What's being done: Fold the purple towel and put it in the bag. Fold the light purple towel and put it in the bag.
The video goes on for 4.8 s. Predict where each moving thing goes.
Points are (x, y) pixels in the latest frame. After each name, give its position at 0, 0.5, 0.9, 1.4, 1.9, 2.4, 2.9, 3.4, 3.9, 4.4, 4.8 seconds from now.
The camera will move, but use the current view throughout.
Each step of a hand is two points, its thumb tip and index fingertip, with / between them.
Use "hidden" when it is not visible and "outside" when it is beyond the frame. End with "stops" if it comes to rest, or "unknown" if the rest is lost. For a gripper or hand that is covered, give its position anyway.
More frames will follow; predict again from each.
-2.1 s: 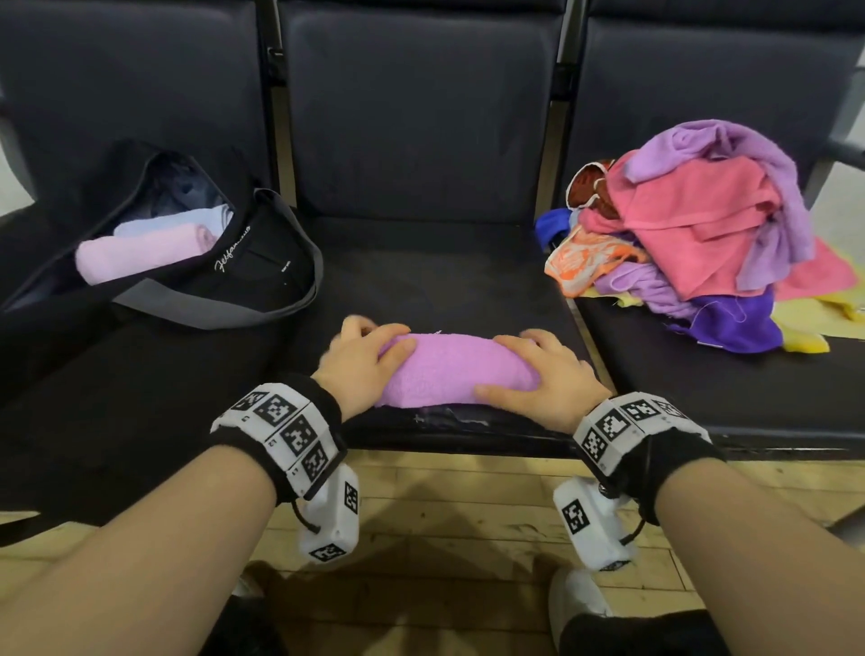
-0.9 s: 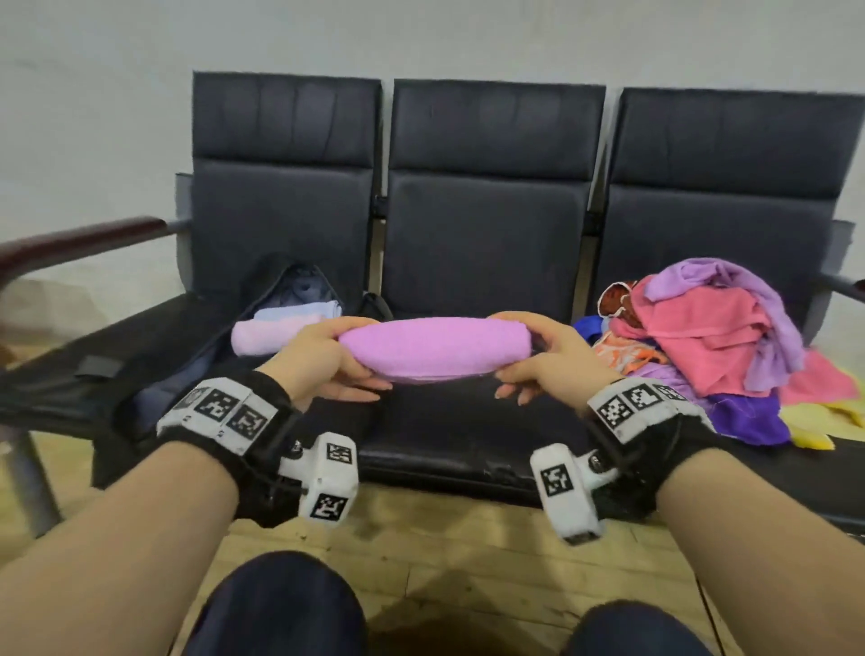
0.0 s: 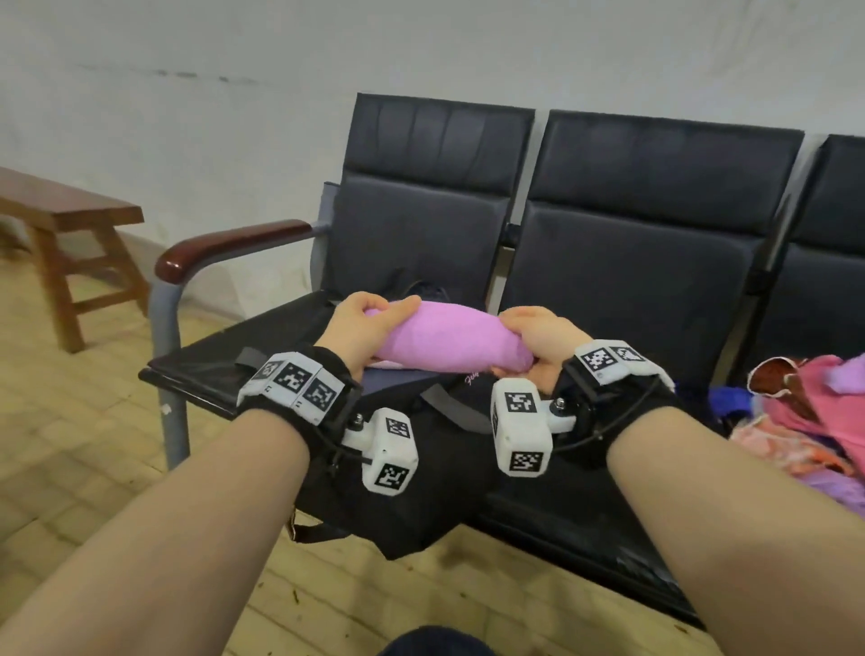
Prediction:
rolled purple towel: (449, 338) (380, 309) (378, 331) (407, 367) (410, 360) (407, 355) (409, 354) (418, 360) stops
left hand: (421, 294)/(395, 309) (352, 287)/(335, 281) (354, 316)/(345, 309) (380, 358)/(373, 351) (377, 350)/(373, 340) (375, 349)/(373, 342) (380, 336)/(374, 347) (450, 301)/(451, 292) (648, 339)/(632, 351) (820, 338)/(814, 346) outside/(857, 342)
right hand: (500, 323)/(496, 319) (424, 317)/(425, 320) (414, 341)/(421, 343) (438, 369)/(424, 360) (440, 366)/(431, 353) (431, 355)/(440, 344) (446, 338)/(453, 346) (542, 321)/(548, 338) (728, 400)/(732, 421) outside outside

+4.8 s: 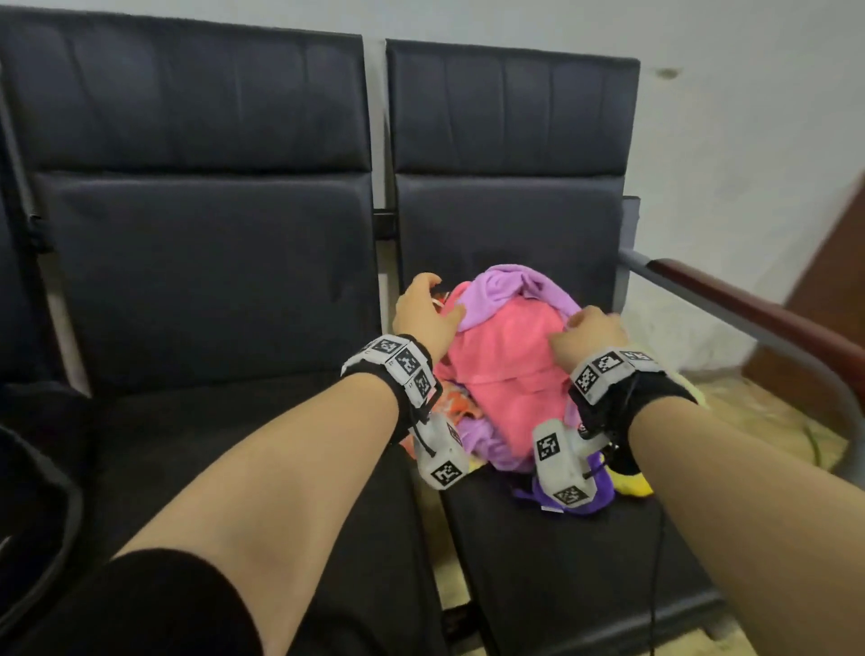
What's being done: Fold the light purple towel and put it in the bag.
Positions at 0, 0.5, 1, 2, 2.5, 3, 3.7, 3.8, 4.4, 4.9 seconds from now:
light purple towel: (520, 284) (529, 283) (527, 272) (213, 379) (297, 529) (281, 505) (282, 524) (277, 541) (306, 558) (313, 534)
left hand: (459, 307)/(439, 281) (486, 330)/(479, 319) (454, 251)/(449, 204) outside (126, 643)/(161, 571) (198, 617)/(211, 623) (163, 593)/(188, 562) (159, 609)/(197, 571) (238, 628)/(235, 633) (250, 616)/(242, 629)
right hand: (564, 340)/(573, 330) (578, 346)/(592, 331) (617, 235)/(615, 237) (220, 323)/(272, 315) (297, 533)/(307, 505) (283, 532)/(256, 552) (268, 622)/(252, 508) outside/(199, 554) (201, 589)/(187, 637) (260, 546)/(232, 572)

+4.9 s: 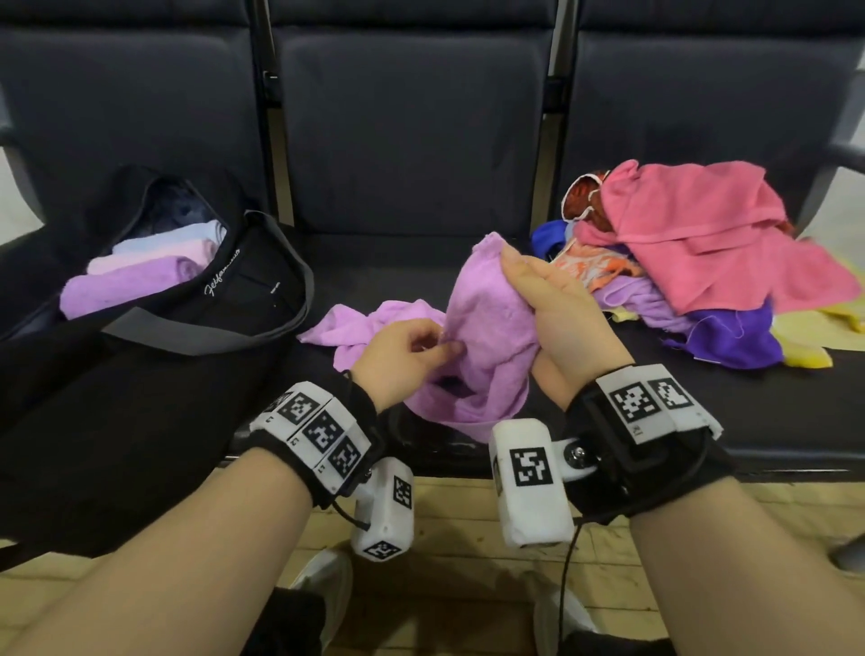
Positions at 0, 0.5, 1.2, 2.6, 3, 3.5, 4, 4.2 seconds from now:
light purple towel: (476, 341) (428, 304) (446, 324) (464, 361) (462, 328) (471, 340) (481, 340) (489, 337)
left hand: (459, 340)/(450, 353) (366, 214)/(377, 207) (357, 255)/(360, 224) (416, 335)/(427, 324) (379, 261)/(390, 263) (425, 304)/(439, 304) (357, 302)/(366, 307) (345, 307)/(353, 318)
right hand: (504, 251)/(487, 260) (496, 279)/(489, 295) (463, 306)/(498, 299) (490, 316)/(481, 308) (524, 290)/(518, 281) (502, 283)/(498, 298) (582, 281)/(582, 291) (608, 278)/(613, 283)

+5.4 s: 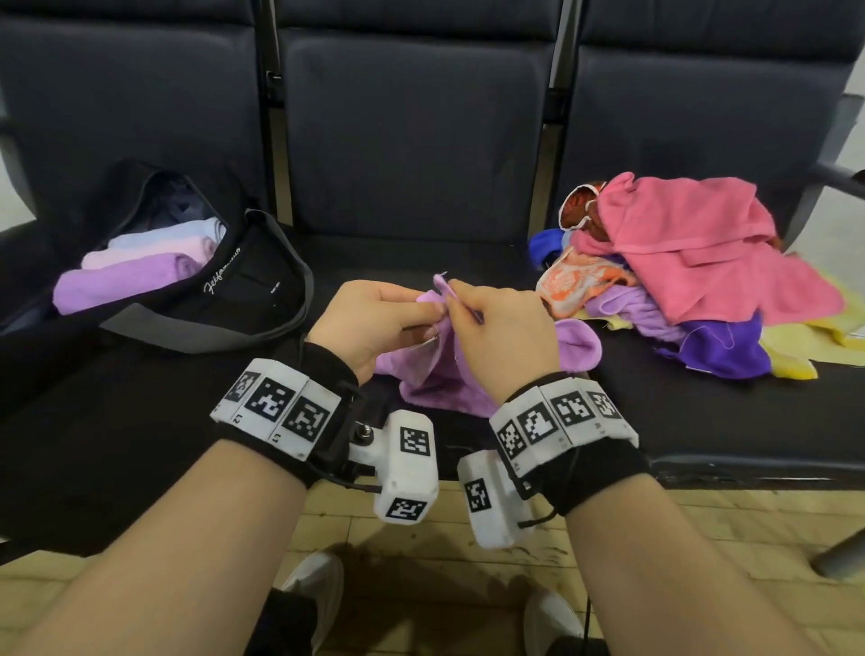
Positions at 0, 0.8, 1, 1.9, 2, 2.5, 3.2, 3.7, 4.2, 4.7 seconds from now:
light purple towel: (443, 358) (428, 367) (416, 373) (431, 352) (430, 349) (423, 340) (448, 349) (448, 351) (439, 352) (432, 353)
left hand: (442, 309)/(443, 304) (434, 289)/(435, 315) (432, 313)/(433, 317) (395, 280)/(414, 286) (359, 267)/(375, 274) (289, 264)/(302, 269) (316, 277)/(326, 280) (312, 280)/(323, 285) (291, 287)/(305, 289) (310, 294)/(307, 288)
right hand: (447, 282)/(444, 293) (440, 345)/(441, 332) (426, 352)/(418, 320) (457, 352)/(467, 371) (474, 354)/(474, 369) (562, 326)/(564, 365) (602, 359)/(614, 360) (604, 353)/(619, 378) (595, 362)/(573, 351) (586, 365)/(572, 359)

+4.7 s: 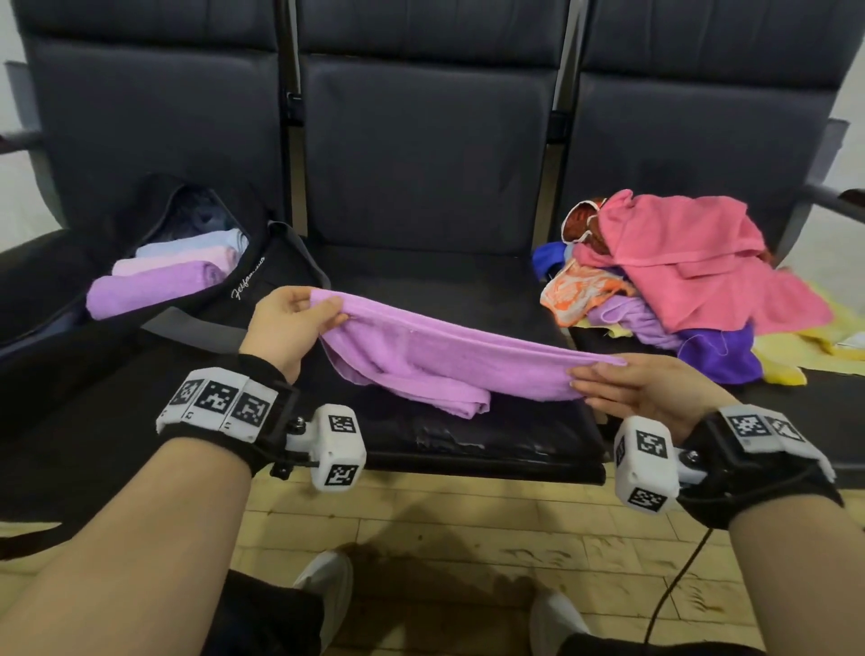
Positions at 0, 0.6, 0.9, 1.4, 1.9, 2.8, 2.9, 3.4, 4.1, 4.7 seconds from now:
light purple towel: (446, 356) (449, 350) (462, 327) (472, 118) (486, 234) (447, 376) (450, 368) (457, 373) (472, 373) (474, 350)
left hand: (334, 300)/(329, 295) (320, 291)/(321, 296) (311, 257)/(307, 266) outside outside (435, 332)/(434, 334) (445, 322)/(443, 324) (452, 340)/(461, 329) (460, 356)/(480, 335) (494, 389)/(500, 395)
right hand: (589, 368)/(576, 362) (603, 321)/(603, 343) (638, 263)/(630, 271) outside outside (462, 338)/(463, 345) (457, 325)/(456, 335) (465, 339)/(459, 348) (459, 331)/(476, 340) (529, 287)/(528, 299)

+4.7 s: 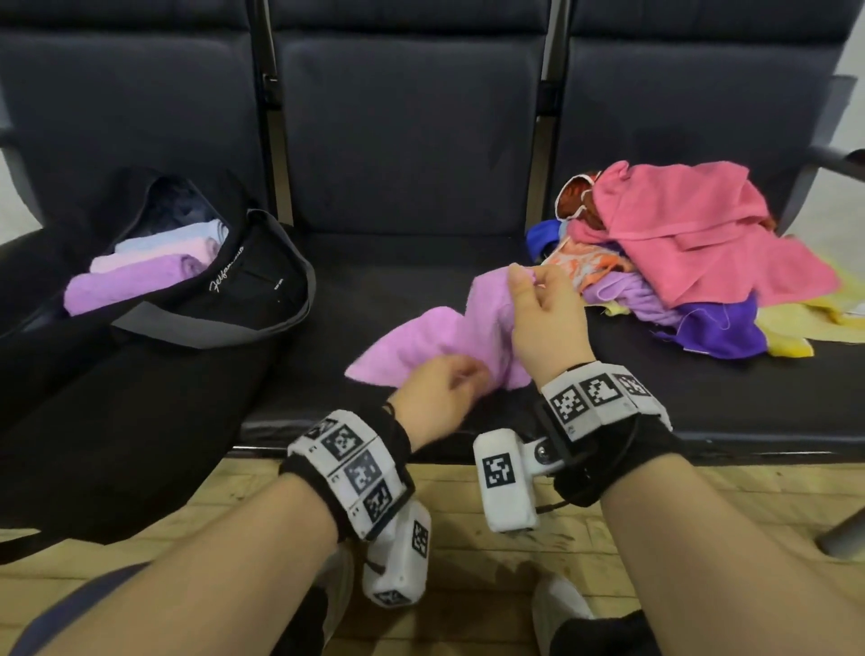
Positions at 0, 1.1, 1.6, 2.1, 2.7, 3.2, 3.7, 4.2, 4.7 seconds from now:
light purple towel: (459, 334) (498, 373) (488, 365) (468, 176) (448, 258) (442, 162) (438, 322) stops
left hand: (483, 373)/(490, 380) (438, 349)/(457, 350) (409, 322)/(423, 316) outside outside (380, 174)/(384, 159) (385, 386)/(381, 379) (388, 371)/(380, 374) (386, 374)/(377, 365)
right hand: (514, 264)/(514, 277) (541, 285)/(532, 299) (553, 266)/(548, 282) outside outside (525, 163)/(515, 175) (506, 373)/(506, 381) (497, 357)/(497, 361) (511, 367)/(507, 360)

